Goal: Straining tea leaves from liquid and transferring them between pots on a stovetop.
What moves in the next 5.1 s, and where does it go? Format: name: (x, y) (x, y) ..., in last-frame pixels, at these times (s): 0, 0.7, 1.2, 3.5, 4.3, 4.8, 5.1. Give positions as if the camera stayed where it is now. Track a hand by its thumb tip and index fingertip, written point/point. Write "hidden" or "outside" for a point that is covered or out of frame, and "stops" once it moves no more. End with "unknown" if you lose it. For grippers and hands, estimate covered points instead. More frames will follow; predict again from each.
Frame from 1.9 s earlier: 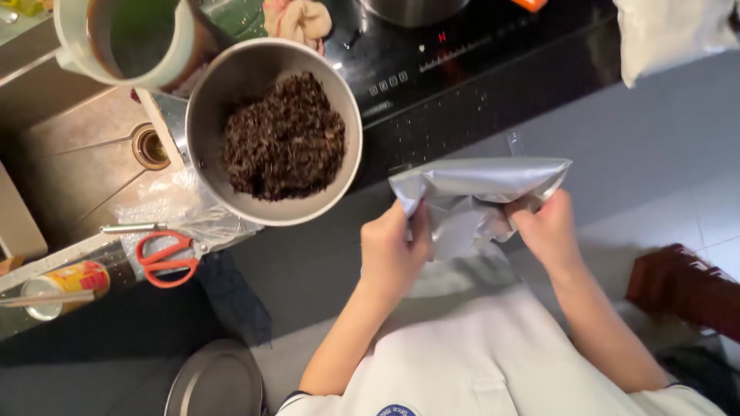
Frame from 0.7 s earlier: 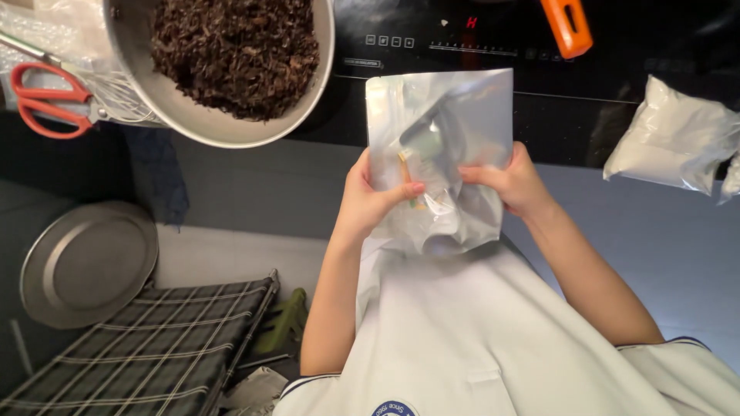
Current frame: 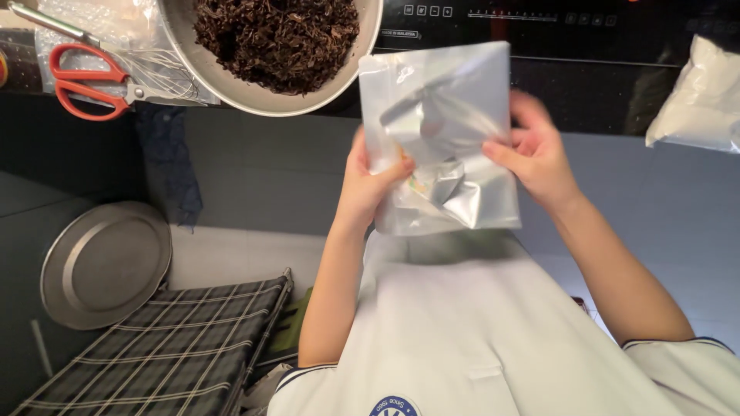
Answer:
silver foil pouch: (439, 139) (480, 175) (494, 158) outside outside outside outside
left hand: (410, 164)/(396, 125) (495, 235)/(495, 118) (495, 153)/(490, 126) outside outside outside outside
right hand: (488, 145)/(494, 101) (495, 182)/(530, 170) (575, 137)/(595, 94) outside outside outside outside

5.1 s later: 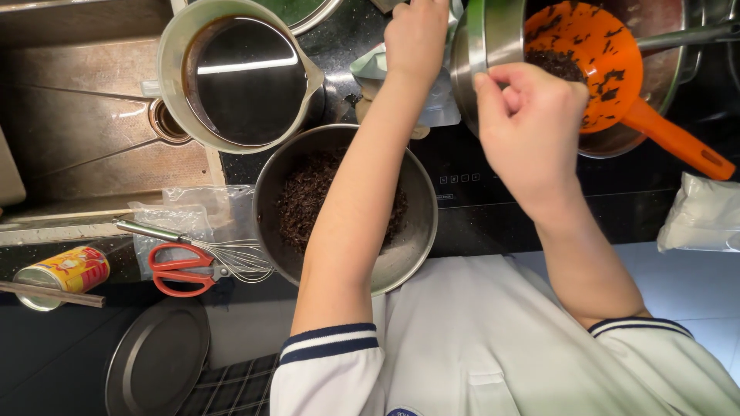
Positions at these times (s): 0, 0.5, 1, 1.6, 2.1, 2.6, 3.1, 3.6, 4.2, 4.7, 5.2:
silver foil pouch: (437, 83) (422, 85) (421, 87) (417, 88) (416, 81) (422, 101) (419, 102) (421, 111) (437, 118) stops
steel stockpot with two handles: (576, 64) (573, 68) (572, 69) (576, 70) (580, 71) (582, 70) (575, 70) (564, 72) (580, 76) (622, 90) (622, 90)
orange plastic strainer: (590, 69) (590, 69) (590, 69) (590, 69) (590, 69) (590, 69) (590, 69) (590, 69) (590, 69) (590, 69) (448, 87)
long steel ladle: (688, 37) (688, 37) (688, 37) (688, 37) (688, 37) (688, 37) (688, 37) (688, 37) (688, 37) (688, 37) (694, 69)
left hand: (422, 20)/(431, 5) (431, 22)/(424, 15) (435, 19)/(427, 14) (439, 13)/(431, 10) (419, 16)/(418, 29) (434, 45)/(430, 25) (421, 33)/(417, 25) (431, 80)/(399, 26) (399, 59)/outside (613, 267)/(598, 246) (628, 188)/(642, 185)
right hand: (485, 78)/(490, 84) (451, 88)/(458, 91) (454, 80)/(459, 83) (445, 84)/(451, 84) (450, 83)/(455, 82) (470, 73)/(471, 75) (456, 87)/(461, 85) (450, 79)/(453, 80) (449, 98)/(466, 74) outside outside

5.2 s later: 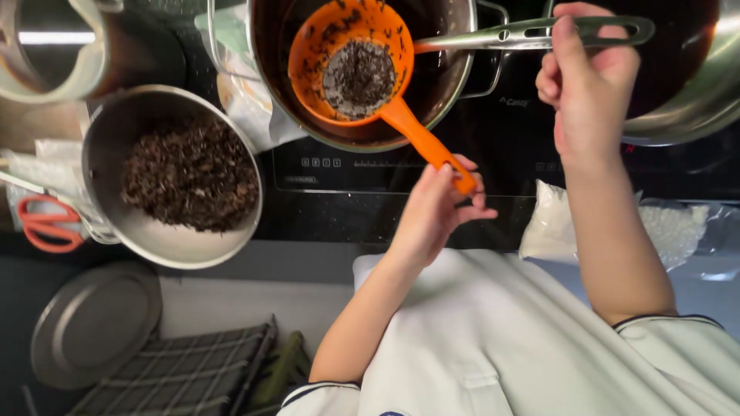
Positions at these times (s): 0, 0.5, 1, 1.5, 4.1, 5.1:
orange plastic strainer: (353, 65) (328, 59) (301, 36) (313, 26) (676, 98) (688, 84)
long steel ladle: (509, 38) (494, 38) (440, 33) (481, 19) outside outside
left hand: (444, 166)/(465, 165) (384, 186)/(387, 188) (310, 173)/(327, 190) (307, 166)/(322, 183) (615, 178)/(608, 188) (604, 171)/(598, 184)
right hand: (563, 21)/(559, 21) (516, 43)/(503, 35) (492, 85)/(471, 76) outside outside outside

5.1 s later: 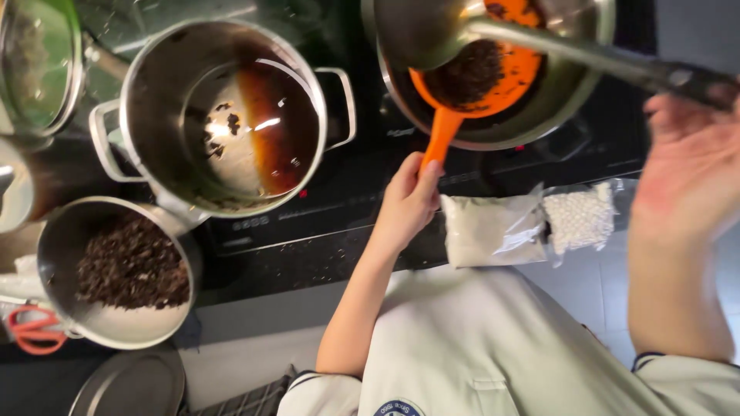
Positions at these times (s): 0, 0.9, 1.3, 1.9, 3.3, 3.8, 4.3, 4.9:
orange plastic strainer: (476, 69) (444, 123) (477, 71) (493, 80) (476, 96) (482, 73) (458, 82) (469, 97)
long steel ladle: (497, 30) (186, 105) (218, 116) (253, 128) hidden (554, 70) (454, 45) (200, 143)
left hand: (433, 163)/(438, 175) (418, 176)/(424, 171) (421, 179)/(425, 177) (418, 175)/(423, 173) (417, 168)/(420, 180) (427, 166)/(429, 181) (417, 167)/(419, 178) (426, 182)/(435, 174)
right hand: (738, 109)/(706, 103) (241, 110)/(221, 110) unknown

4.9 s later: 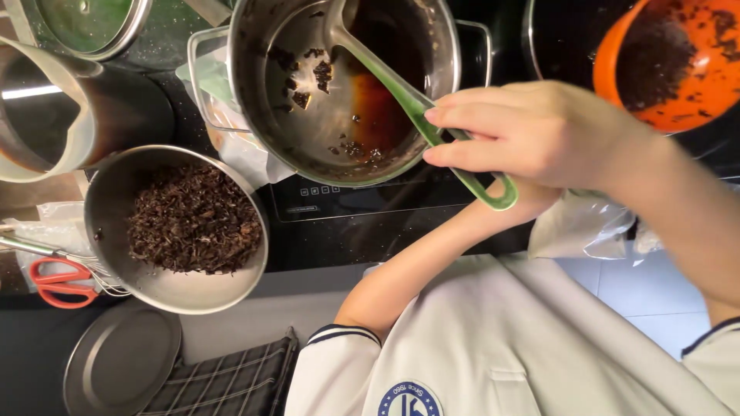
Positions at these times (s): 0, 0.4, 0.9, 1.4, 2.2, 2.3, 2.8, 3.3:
orange plastic strainer: (671, 64) (615, 119) (672, 68) (718, 80) (666, 76) (676, 88) (666, 62) (648, 68)
long steel ladle: (387, 79) (404, 49) (393, 98) (397, 84) (540, 67) (586, 64) outside (631, 23)
left hand: (572, 160)/(584, 152) (581, 159)/(575, 153) (579, 159)/(575, 150) (578, 156)/(571, 156) (569, 160)/(564, 170) (570, 159)/(564, 173) (577, 159)/(570, 176) (559, 158)/(557, 171)
right hand: (474, 163)/(441, 146) (527, 27)/(504, 28) outside outside/(600, 12) outside outside outside outside

